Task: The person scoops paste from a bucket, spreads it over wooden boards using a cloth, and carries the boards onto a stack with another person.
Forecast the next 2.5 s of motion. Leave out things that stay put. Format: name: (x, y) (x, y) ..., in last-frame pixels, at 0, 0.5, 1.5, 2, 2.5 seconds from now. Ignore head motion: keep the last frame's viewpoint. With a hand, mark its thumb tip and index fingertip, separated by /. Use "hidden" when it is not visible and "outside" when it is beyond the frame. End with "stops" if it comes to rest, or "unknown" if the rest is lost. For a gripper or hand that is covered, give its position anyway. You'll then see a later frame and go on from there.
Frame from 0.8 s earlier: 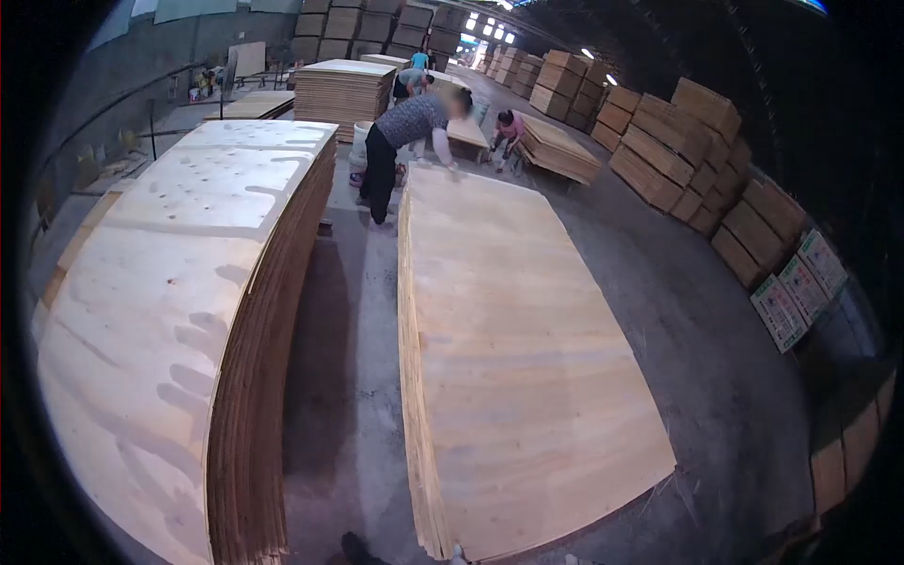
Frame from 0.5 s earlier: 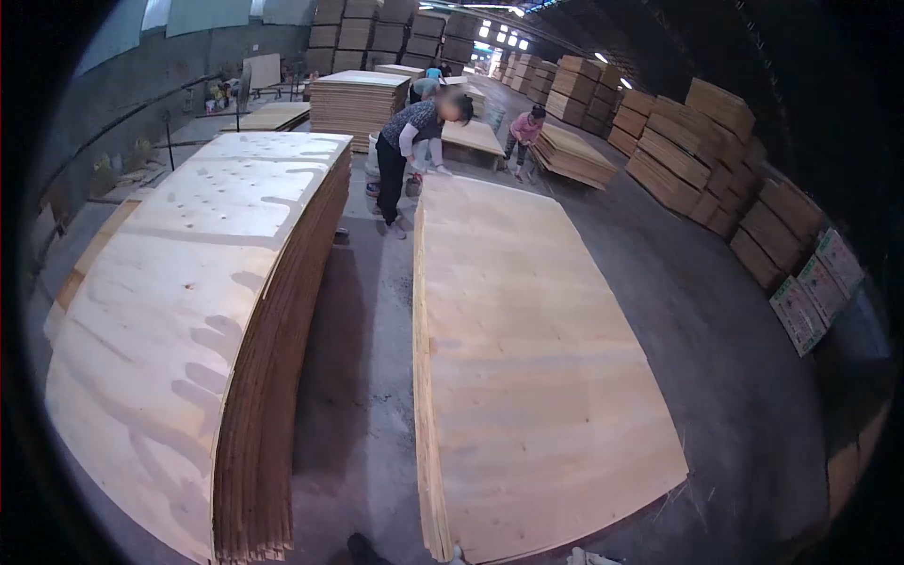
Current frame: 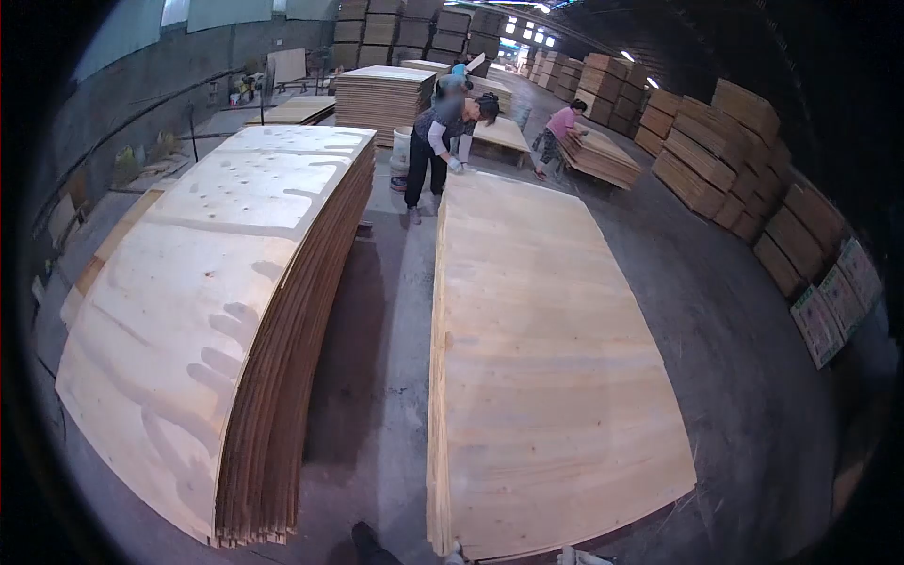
large plywood sheet: (544, 336) (531, 326) (492, 367) (436, 343) (450, 269)
small paste-covered spreading cloth: (568, 557) (550, 549) (569, 542) (574, 558) hidden
left hand: (450, 496)/(454, 499) (442, 508)/(443, 510) (272, 499)/(281, 511) (286, 515)/(280, 521) (297, 523)/(300, 526)
right hand: outside/(567, 564) (571, 541)/(557, 542) (574, 550)/(573, 542) (592, 548)/(584, 549) unknown

